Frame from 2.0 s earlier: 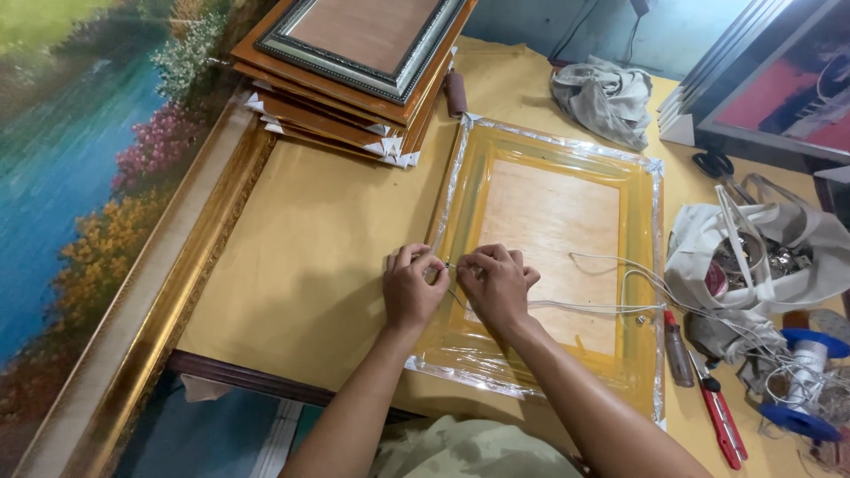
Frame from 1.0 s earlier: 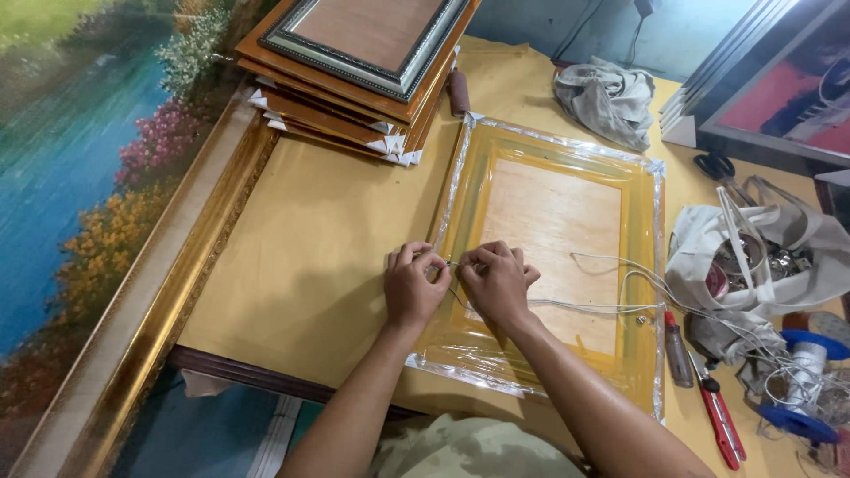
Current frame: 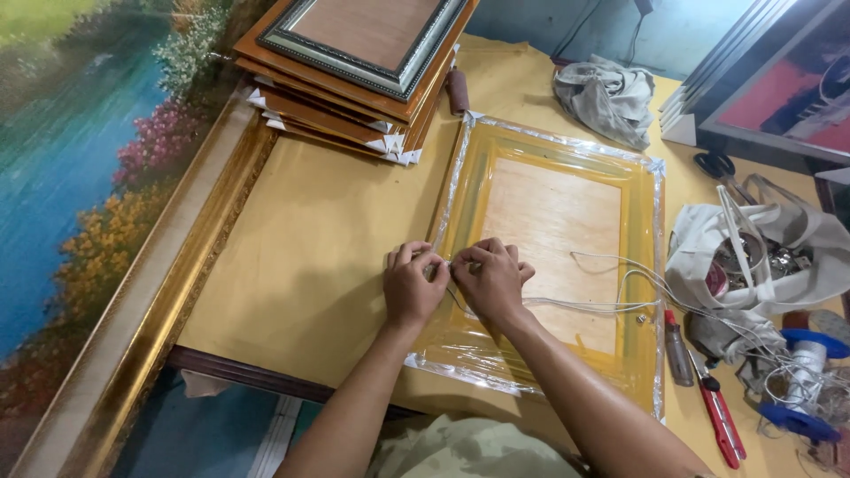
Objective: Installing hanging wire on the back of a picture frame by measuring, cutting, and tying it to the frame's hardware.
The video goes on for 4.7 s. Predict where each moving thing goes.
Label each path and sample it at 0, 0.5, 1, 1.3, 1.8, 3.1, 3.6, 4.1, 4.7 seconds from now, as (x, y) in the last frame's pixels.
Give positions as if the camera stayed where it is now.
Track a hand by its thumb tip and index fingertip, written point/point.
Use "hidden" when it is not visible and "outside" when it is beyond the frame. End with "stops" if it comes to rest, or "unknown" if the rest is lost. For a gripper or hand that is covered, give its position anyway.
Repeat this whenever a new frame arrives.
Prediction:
doubled white hanging cord: (545, 301) (545, 301) (545, 302) (486, 299) (537, 282) (559, 260) (532, 268) (493, 267) (628, 229)
left hand: (441, 266)/(439, 266) (437, 261)/(434, 261) (440, 269)/(439, 267) (415, 268)/(409, 271) (443, 242)/(450, 247) (539, 266)/(544, 257) (517, 265)/(505, 256) (477, 299)/(430, 239) (461, 274)/(412, 231)
right hand: (457, 266)/(459, 266) (456, 271)/(456, 264) (462, 272)/(461, 260) (508, 283)/(506, 268) (552, 297)/(552, 283) (562, 281)/(569, 232) (555, 266)/(554, 265) (530, 228)/(529, 228) outside

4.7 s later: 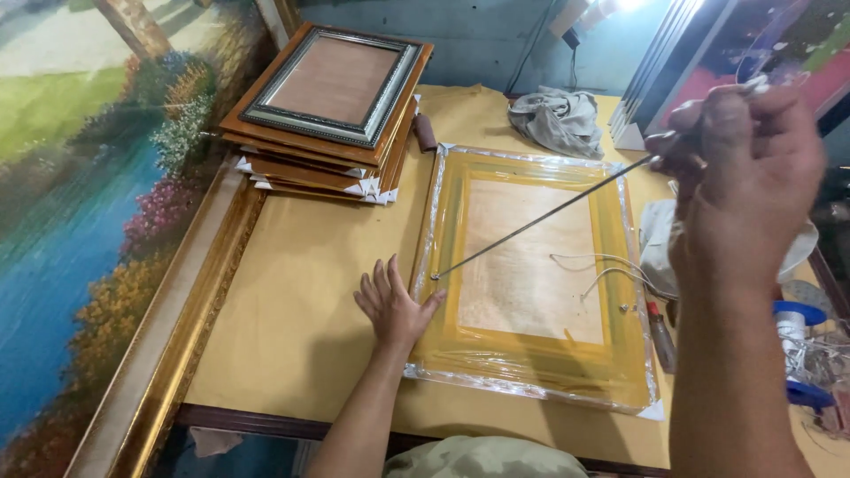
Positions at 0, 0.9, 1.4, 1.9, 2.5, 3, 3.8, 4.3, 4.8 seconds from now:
doubled white hanging cord: (547, 215) (573, 255) (585, 263) (571, 318) (544, 341) (544, 365) (547, 369) (542, 366) (536, 355)
left hand: (443, 292)/(392, 258) (449, 280)/(441, 258) (443, 279)/(442, 279) (527, 318)/(532, 313) (614, 399)/(618, 384) (621, 309)/(619, 309) (630, 305)/(627, 304) (622, 306)/(627, 298) (623, 302)/(623, 297)
right hand: (728, 94)/(722, 108) (805, 161)/(792, 179) (806, 179)/(821, 178) (739, 272)/(746, 264) (676, 327)/(675, 324) (638, 332)/(642, 328) (634, 335)/(639, 331) (647, 319)/(647, 315) (628, 315)/(640, 309)

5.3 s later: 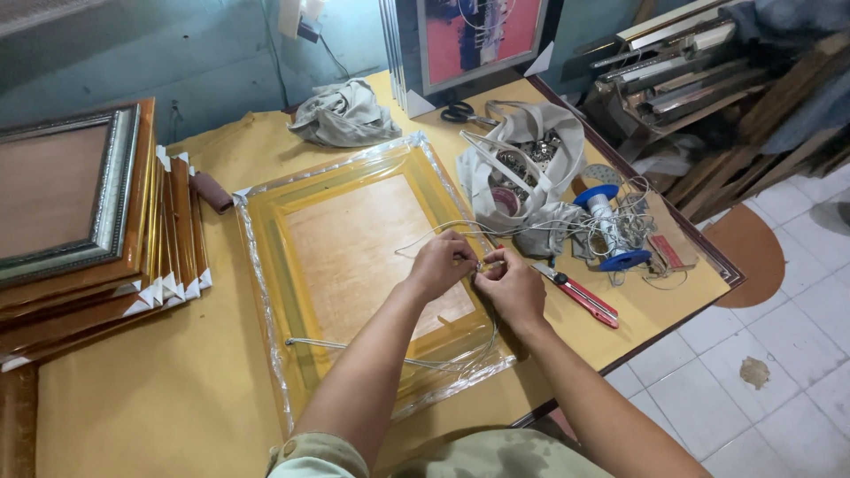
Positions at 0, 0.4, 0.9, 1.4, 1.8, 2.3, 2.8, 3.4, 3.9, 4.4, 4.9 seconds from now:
right hand: (475, 280)/(485, 266) (476, 275)/(486, 261) (478, 275)/(486, 260) (481, 273)/(488, 257) (478, 274)/(486, 259) (480, 269)/(488, 255) (482, 271)/(489, 255) (478, 264)/(493, 251) (479, 265)/(494, 254) (491, 266)/(495, 254) (485, 265)/(478, 257)

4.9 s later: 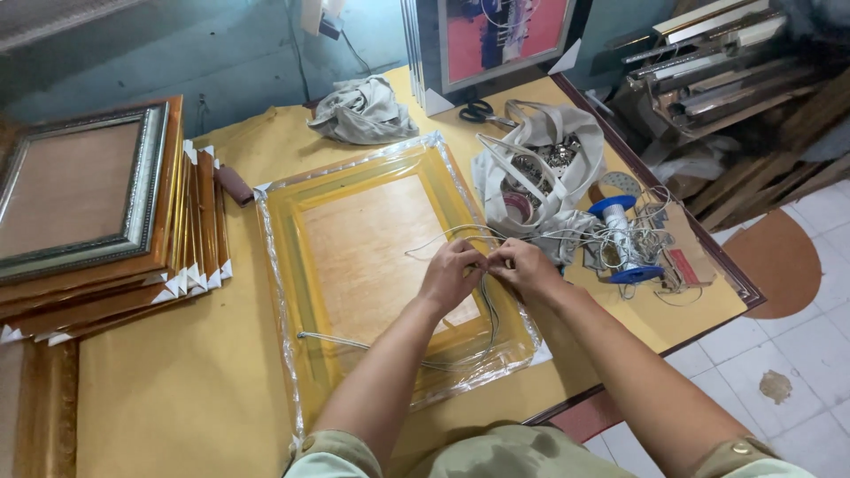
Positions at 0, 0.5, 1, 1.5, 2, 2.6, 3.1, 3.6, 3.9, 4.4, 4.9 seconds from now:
doubled white hanging cord: (433, 365) (437, 365) (441, 362) (448, 360) (446, 353) (403, 298) (416, 299) (420, 340) (421, 355) (420, 346) (430, 364)
left hand: (480, 272)/(484, 268) (482, 268)/(478, 261) (482, 271)/(480, 264) (481, 268)/(480, 262) (481, 270)/(481, 262) (477, 264)/(475, 260) (420, 306)/(410, 281) (449, 373)/(418, 349) (449, 422)/(420, 359) (448, 407)/(419, 355) (448, 407)/(422, 382)
right hand: (491, 270)/(485, 261) (489, 269)/(498, 263) (496, 270)/(494, 257) (493, 260)/(497, 259) (499, 259)/(500, 250) (531, 235)/(537, 230) (498, 292)/(505, 278) (482, 287)/(495, 297) (479, 299)/(494, 264) (474, 296)/(482, 297) (479, 282)/(478, 293)

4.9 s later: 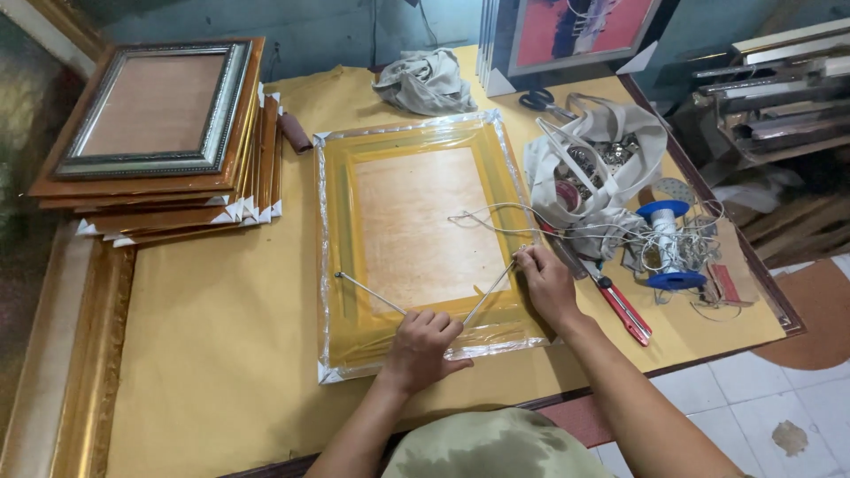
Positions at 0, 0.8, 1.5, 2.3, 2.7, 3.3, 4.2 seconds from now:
doubled white hanging cord: (460, 323) (453, 307) (432, 260) (435, 272) stops
left hand: (470, 367)/(450, 337) (475, 331)/(457, 312) (498, 258)/(503, 256) (509, 245)/(502, 235) (514, 244)/(504, 234) (527, 278)/(518, 276) (512, 247)/(512, 251)
right hand: (521, 253)/(517, 265) (524, 252)/(523, 247) (510, 264)/(504, 249) (526, 259)/(520, 225) (523, 250)/(535, 219) (534, 237)/(546, 234) (533, 239)/(533, 250)

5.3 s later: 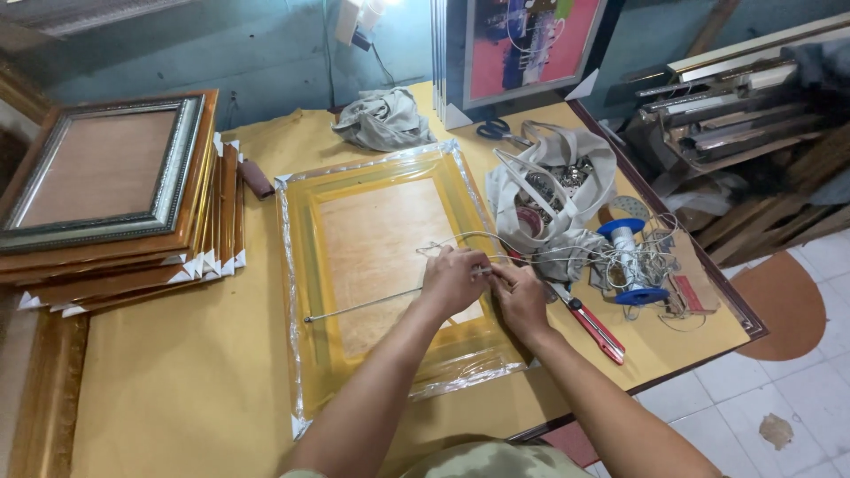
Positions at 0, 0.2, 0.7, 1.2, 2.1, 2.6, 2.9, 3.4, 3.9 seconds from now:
doubled white hanging cord: (401, 295) (401, 298) (403, 315) (402, 304) (407, 300) (407, 303) (407, 304) (406, 306) (408, 333)
left hand: (485, 276)/(483, 270) (484, 281)/(481, 268) (488, 278)/(490, 279) (483, 273)/(481, 267) (489, 275)/(485, 273) (493, 274)/(485, 278) (504, 299)/(492, 293) (510, 311)/(492, 305) (490, 371)/(458, 331)
right hand: (490, 277)/(484, 264) (490, 275)/(487, 268) (493, 271)/(490, 262) (494, 279)/(492, 265) (499, 261)/(495, 249) (494, 277)/(491, 264) (503, 264)/(506, 254) (486, 264)/(490, 256) (496, 288)/(487, 271)

